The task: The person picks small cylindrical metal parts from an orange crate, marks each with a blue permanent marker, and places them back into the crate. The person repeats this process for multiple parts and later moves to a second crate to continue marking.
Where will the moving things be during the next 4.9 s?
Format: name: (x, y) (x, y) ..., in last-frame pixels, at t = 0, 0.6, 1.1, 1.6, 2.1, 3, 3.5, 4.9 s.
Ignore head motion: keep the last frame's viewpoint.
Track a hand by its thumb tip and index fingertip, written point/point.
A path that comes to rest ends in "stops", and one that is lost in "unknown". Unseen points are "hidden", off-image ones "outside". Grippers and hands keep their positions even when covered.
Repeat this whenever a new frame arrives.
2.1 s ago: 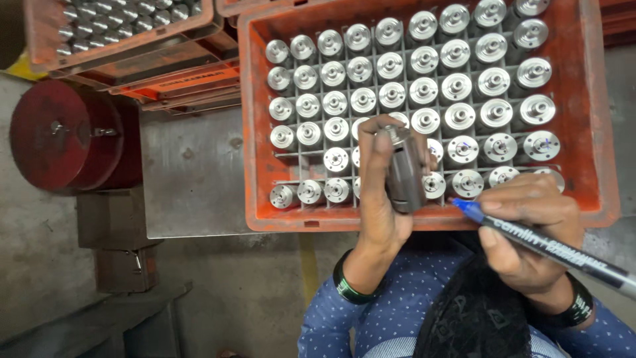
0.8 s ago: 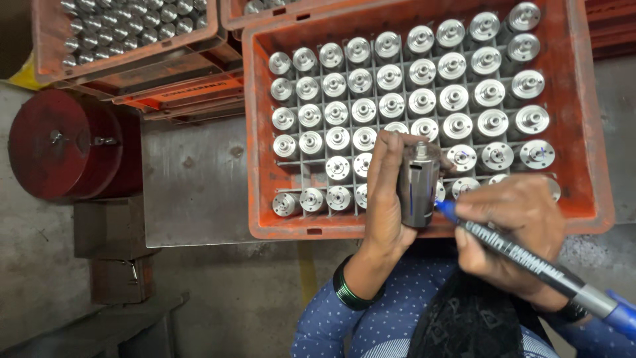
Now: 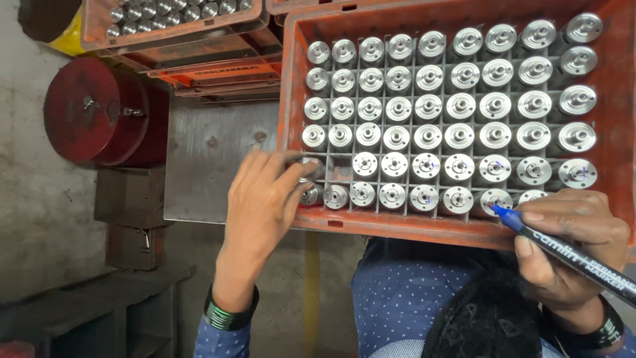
blue permanent marker: (571, 257) (577, 264) (592, 279) (602, 279) (581, 291) (571, 310) (582, 270) (577, 276)
cylindrical metal part: (365, 164) (362, 165) (427, 194) (460, 194) (441, 196) (438, 198) (377, 168) (339, 164)
cylindrical metal part: (395, 165) (395, 165) (395, 165) (395, 165) (395, 165) (395, 165) hidden (408, 182)
left hand: (310, 181)/(311, 160) (339, 185)/(358, 155) (394, 138)/(430, 156) (429, 147)/(465, 145) (428, 150)/(452, 159) (416, 149)/(444, 157) (388, 172)/(357, 141) (388, 152)/(412, 145)
right hand: (520, 228)/(548, 212) (511, 235)/(521, 219) (521, 238)/(546, 225) (530, 243)/(564, 227) (506, 249)/(527, 237) (472, 255)/(489, 235) (514, 237)/(531, 221) (514, 239)/(531, 227)

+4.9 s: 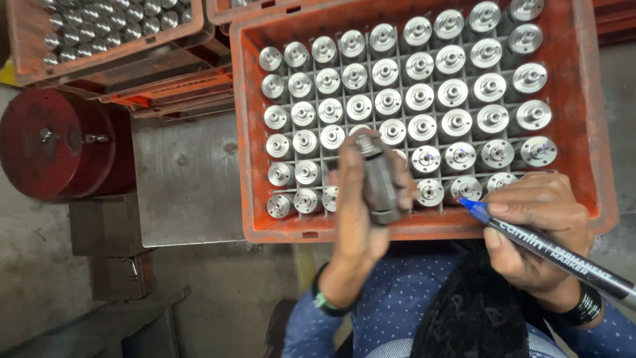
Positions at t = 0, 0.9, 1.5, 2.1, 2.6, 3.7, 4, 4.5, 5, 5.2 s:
blue permanent marker: (552, 251) (519, 307) (564, 231) (570, 218) (560, 220) (560, 229) (546, 248) (516, 293) (514, 288) (539, 271)
cylindrical metal part: (379, 181) (410, 195) (409, 188) (418, 171) (338, 170) stops
cylindrical metal part: (399, 158) (399, 158) (399, 158) (399, 158) (399, 158) (360, 179) (391, 182) (401, 192) (399, 194) (378, 168)
left hand: (354, 154)/(378, 142) (406, 160)/(413, 151) (386, 140)/(417, 159) (394, 147)/(409, 128) (346, 193)/(337, 159) (342, 152)/(361, 133) (371, 151)/(384, 144) (381, 155)/(400, 148) (369, 148)/(395, 154) (399, 167)/(371, 143)
right hand: (489, 222)/(503, 208) (446, 252)/(453, 237) (518, 215)/(532, 195) (535, 210)/(549, 193) (527, 210)/(545, 202) (513, 213)/(536, 197) (479, 222)/(500, 207) (436, 240)/(450, 228) (439, 238)/(451, 224) (444, 229)/(445, 195)

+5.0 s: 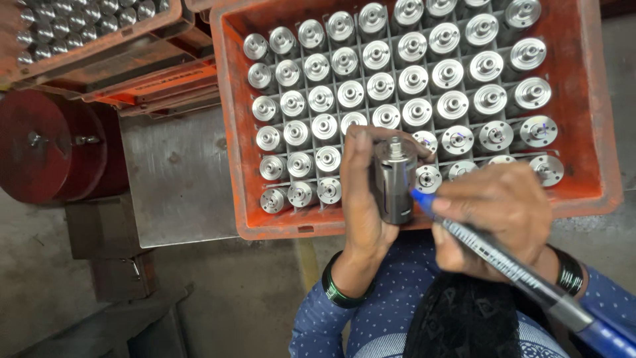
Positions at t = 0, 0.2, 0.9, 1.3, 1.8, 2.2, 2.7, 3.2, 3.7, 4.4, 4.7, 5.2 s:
blue permanent marker: (517, 273) (543, 256) (467, 144) (543, 241) (528, 278) (534, 281) (558, 190) (482, 146) (477, 141) (537, 229) (551, 235) (530, 282)
cylindrical metal part: (396, 183) (373, 156) (354, 155) stops
cylindrical metal part: (423, 143) (423, 143) (426, 137) (405, 165) (403, 181) (404, 181) (385, 160) (406, 153) (402, 150) hidden hidden hidden
cylindrical metal part: (457, 140) (457, 140) (457, 140) (457, 140) (457, 140) (457, 140) (457, 140) (454, 136) (452, 135) (404, 170) (403, 170) (406, 176)
left hand: (362, 136)/(390, 141) (394, 155)/(364, 131) (340, 152)/(317, 105) (367, 124)/(411, 131) (378, 143)/(407, 137) (370, 140)/(403, 139) (400, 170)/(366, 146) (400, 171)/(409, 147) (390, 168)/(399, 141) (359, 130)/(415, 114) (366, 133)/(404, 129) (381, 136)/(410, 134)
right hand: (438, 226)/(450, 211) (443, 216)/(444, 182) (413, 164)/(414, 108) (464, 219)/(514, 165) (430, 214)/(447, 205) (434, 223)/(450, 209) (481, 193)/(481, 163) (453, 158)/(466, 117) (453, 165)/(456, 110) (445, 237)/(500, 203) (485, 191)/(517, 163) (440, 229)/(453, 211)

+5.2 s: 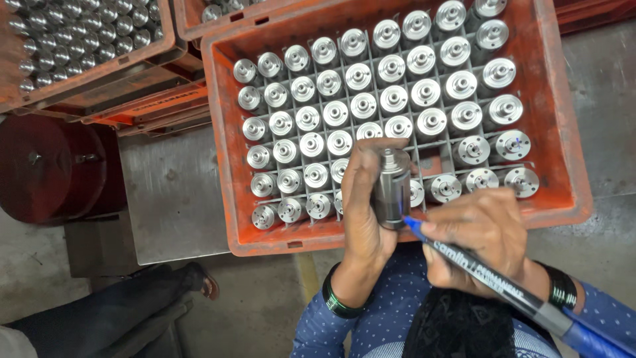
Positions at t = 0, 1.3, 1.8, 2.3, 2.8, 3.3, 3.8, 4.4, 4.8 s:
blue permanent marker: (512, 291) (486, 162) (542, 271) (528, 284) (528, 293) (544, 190) (568, 129) (541, 159) (558, 272)
cylindrical metal part: (392, 190) (414, 144) (419, 137) (419, 137) (419, 137) (419, 137) hidden hidden hidden
cylindrical metal part: hidden (464, 146) (404, 176) (398, 192) (405, 194) (388, 189) (441, 163) (439, 155) (439, 155)
cylindrical metal part: (513, 145) (513, 145) (513, 145) (513, 145) (513, 145) (513, 145) (513, 145) (508, 144) (410, 178)
left hand: (366, 153)/(394, 149) (409, 169)/(410, 144) (365, 143)/(411, 133) (382, 161)/(398, 149) (372, 155)/(404, 152) (369, 159)/(373, 146) (445, 184)/(426, 150) (446, 169)/(442, 121) (368, 141)/(412, 132)
right hand: (425, 241)/(437, 223) (456, 168)/(465, 126) (454, 262)/(497, 221) (435, 227)/(454, 212) (430, 253)/(433, 227) (466, 175)/(475, 139) (485, 127)/(519, 87) (495, 170)/(513, 112) (460, 263)/(518, 231)

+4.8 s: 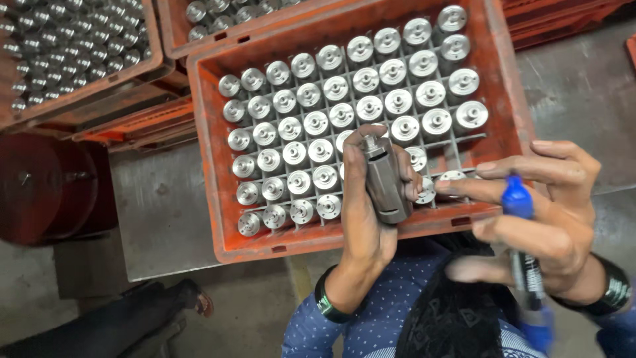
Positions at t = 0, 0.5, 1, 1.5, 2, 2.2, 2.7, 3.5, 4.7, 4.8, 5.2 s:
blue permanent marker: (525, 264) (506, 278) (495, 279) (500, 288) (561, 188) (531, 197) (560, 179) (514, 247) (518, 272) (515, 267) (551, 214)
cylindrical metal part: (386, 181) (380, 190) (384, 198) (384, 194) (455, 142) (465, 144) (456, 148) (444, 153) stops
cylindrical metal part: (488, 180) (488, 180) (488, 180) (488, 180) (488, 180) (488, 180) (505, 172) (391, 181) (400, 196) (398, 196) (386, 191)
left hand: (346, 147)/(388, 138) (372, 170)/(377, 153) (364, 165)/(383, 161) (364, 166)/(371, 156) (455, 162)/(456, 120) (464, 164)/(463, 121) (445, 175)/(465, 155) (367, 152)/(380, 149) (378, 156)/(400, 157) (373, 154)/(400, 159) (366, 145)/(389, 160)
right hand: (437, 261)/(487, 227) (422, 227)/(437, 212) (419, 228)/(426, 217) (412, 244)/(425, 215) (502, 189)/(528, 152) (491, 207)/(496, 162) (506, 204)/(524, 151) (455, 204)/(480, 186) (437, 241)/(445, 216) (433, 223)/(440, 207) (507, 204)/(519, 179)

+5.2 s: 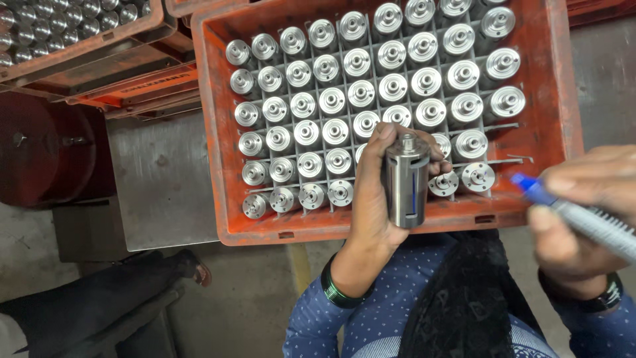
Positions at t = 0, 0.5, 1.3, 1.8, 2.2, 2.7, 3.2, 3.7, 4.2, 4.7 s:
blue permanent marker: (581, 216) (588, 198) (573, 211) (514, 221) outside outside (621, 224) (544, 237) (522, 260) (526, 279)
cylindrical metal part: (407, 182) (432, 167) (426, 177) (440, 170) outside hidden hidden hidden hidden hidden
cylindrical metal part: (478, 177) (478, 177) (478, 177) hidden hidden hidden (378, 149) (384, 172) (379, 186) (381, 190)
left hand: (384, 129)/(408, 146) (403, 134)/(416, 107) (403, 150)/(415, 120) (433, 159)/(426, 128) (470, 204)/(508, 153) (448, 185)/(491, 156) (388, 142)/(385, 118) (351, 132)/(406, 139) (346, 143)/(382, 145) (344, 150)/(381, 148)
right hand: (532, 201)/(549, 176) (536, 173)/(567, 162) (514, 179)/(547, 162) (456, 208)/(497, 181) outside outside outside (459, 215)/(480, 194) (434, 219)/(456, 205) (419, 227)/(445, 207)

